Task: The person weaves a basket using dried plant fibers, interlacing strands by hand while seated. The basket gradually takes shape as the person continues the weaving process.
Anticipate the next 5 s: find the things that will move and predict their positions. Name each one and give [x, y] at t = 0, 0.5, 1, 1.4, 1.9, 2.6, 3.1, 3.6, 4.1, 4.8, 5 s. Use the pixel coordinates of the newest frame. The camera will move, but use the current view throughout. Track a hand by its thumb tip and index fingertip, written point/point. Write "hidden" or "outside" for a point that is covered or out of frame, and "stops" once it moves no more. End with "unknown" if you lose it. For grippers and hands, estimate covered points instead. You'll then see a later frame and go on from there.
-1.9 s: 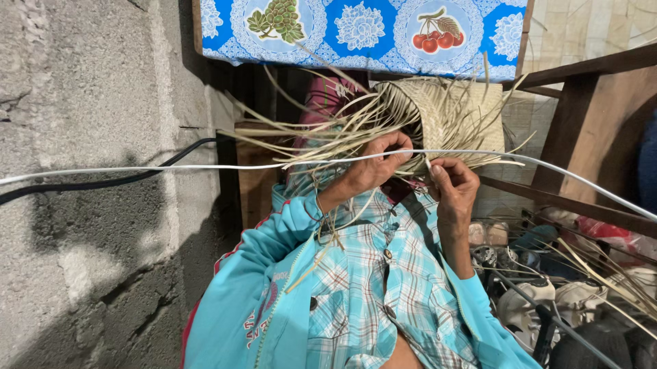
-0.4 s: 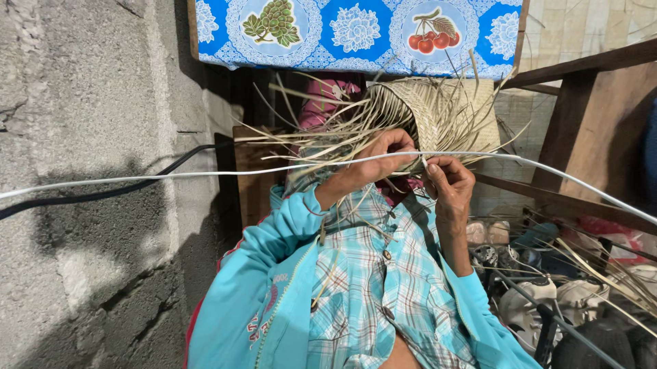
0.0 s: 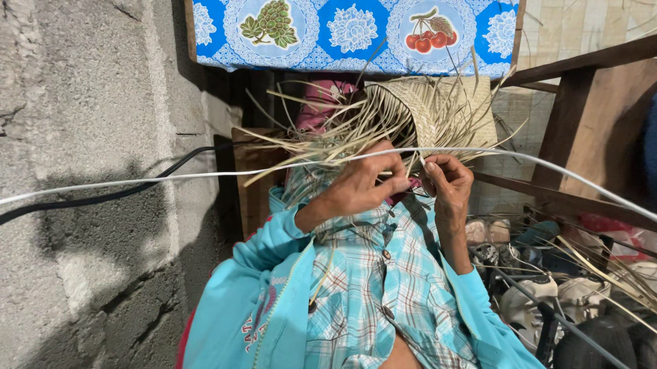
left hand: [405, 186]/[395, 179] [407, 209]/[417, 204] [397, 155]/[395, 156] [402, 159]/[397, 166] [397, 217]/[392, 217] [407, 179]/[413, 169] [404, 151]/[401, 149] [403, 149]/[402, 146] [402, 148]/[401, 145] [406, 147]/[401, 147] [411, 148]/[396, 149]

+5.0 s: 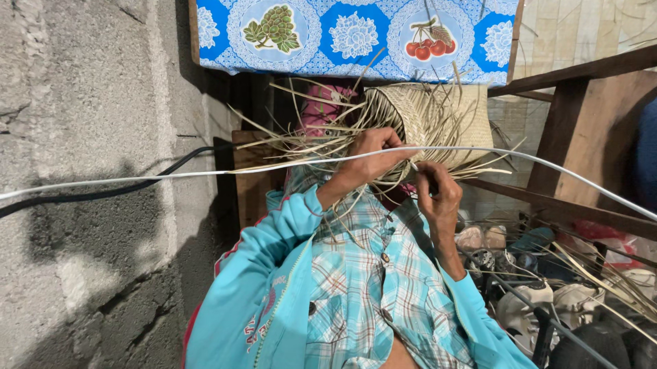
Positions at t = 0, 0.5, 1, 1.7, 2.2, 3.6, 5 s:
left hand: [412, 152]/[397, 154] [403, 163]/[406, 160] [415, 162]/[408, 152] [409, 161]/[394, 161] [413, 173]/[397, 169] [403, 170]/[396, 168] [406, 164]/[403, 164]
right hand: [422, 175]/[423, 167] [424, 175]/[426, 169] [421, 172]/[423, 169] [423, 191]/[415, 164] [429, 201]/[420, 172] [458, 224]/[448, 198] [427, 194]/[419, 172]

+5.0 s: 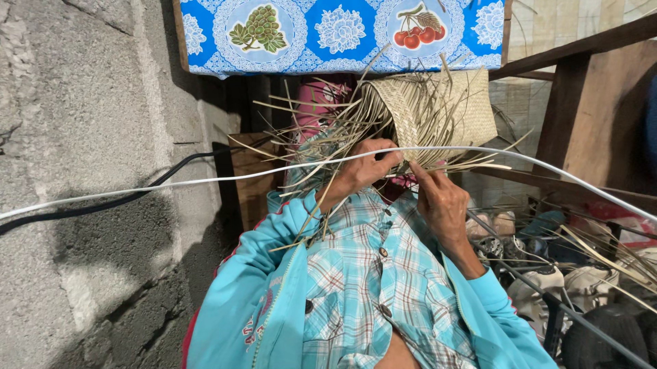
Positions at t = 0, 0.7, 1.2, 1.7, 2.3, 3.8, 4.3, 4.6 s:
left hand: [400, 155]/[398, 156] [398, 150]/[395, 160] [400, 153]/[395, 160] [392, 156]/[387, 151] [396, 210]/[391, 208] [392, 151]/[392, 151] [394, 148]/[393, 151] [402, 149]/[395, 151]
right hand: [423, 184]/[412, 162] [417, 182]/[409, 157] [421, 172]/[413, 153] [415, 171]/[410, 156] [415, 172]/[413, 155] [411, 164]/[410, 158] [415, 176]/[408, 153] [417, 184]/[407, 154]

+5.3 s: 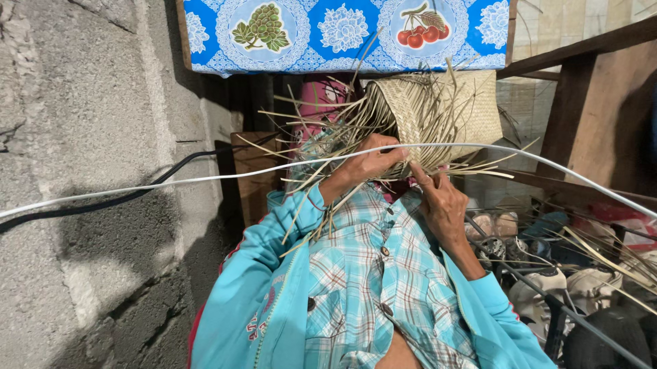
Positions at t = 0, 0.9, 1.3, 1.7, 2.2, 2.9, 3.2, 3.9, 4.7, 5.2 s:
right hand: [427, 188]/[414, 162] [417, 175]/[421, 164] [415, 167]/[417, 163] [425, 165]/[428, 164] [457, 177]/[454, 182] [421, 169]/[424, 160] [439, 166]/[437, 172] [420, 175]/[422, 170] [418, 176]/[417, 168] [411, 168]/[415, 165]

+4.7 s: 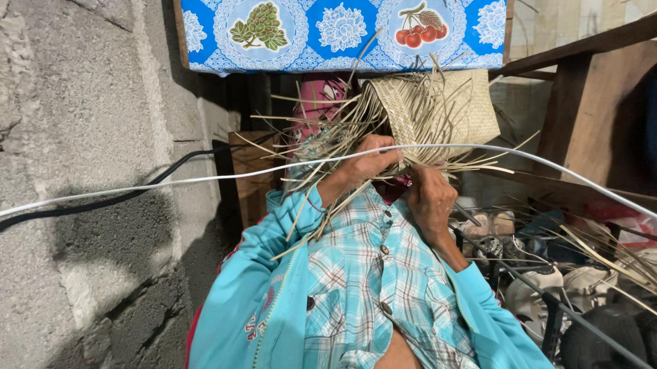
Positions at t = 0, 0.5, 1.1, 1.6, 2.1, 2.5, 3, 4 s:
left hand: [401, 154]/[404, 160] [397, 156]/[396, 158] [399, 204]/[398, 199] [396, 274]/[408, 279] [388, 156]/[390, 155] [394, 155]/[391, 154] [382, 158]/[379, 156] [384, 161]/[381, 161]
right hand: [417, 175]/[416, 168] [410, 167]/[414, 165] [414, 171]/[417, 163] [412, 167]/[416, 164] [410, 166]/[414, 162] [410, 163]/[412, 160] [416, 163]/[417, 162] [416, 163]/[417, 164]

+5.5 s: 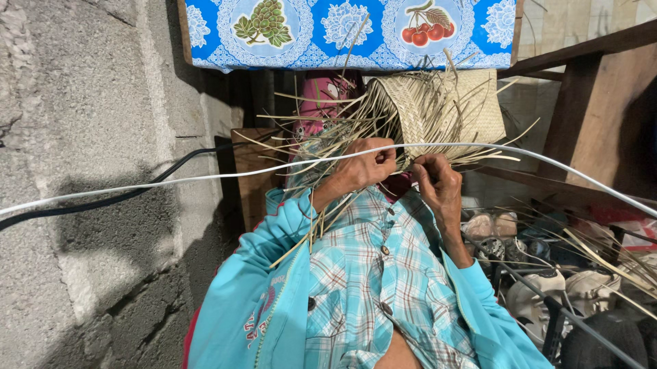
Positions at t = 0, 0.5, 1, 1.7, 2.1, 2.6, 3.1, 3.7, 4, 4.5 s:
left hand: [390, 160]/[387, 161] [403, 149]/[396, 149] [407, 142]/[399, 157] [407, 142]/[397, 158] [408, 155]/[399, 158] [409, 153]/[400, 160] [409, 152]/[402, 158] [412, 152]/[401, 158] [410, 152]/[404, 160] [411, 152]/[412, 156]
right hand: [417, 165]/[419, 162] [421, 179]/[417, 160] [443, 196]/[431, 170] [470, 220]/[462, 196] [486, 212]/[488, 196] [431, 184]/[426, 170] [425, 183]/[417, 164] [426, 177]/[418, 162] [425, 182]/[416, 162] [425, 171]/[422, 162]

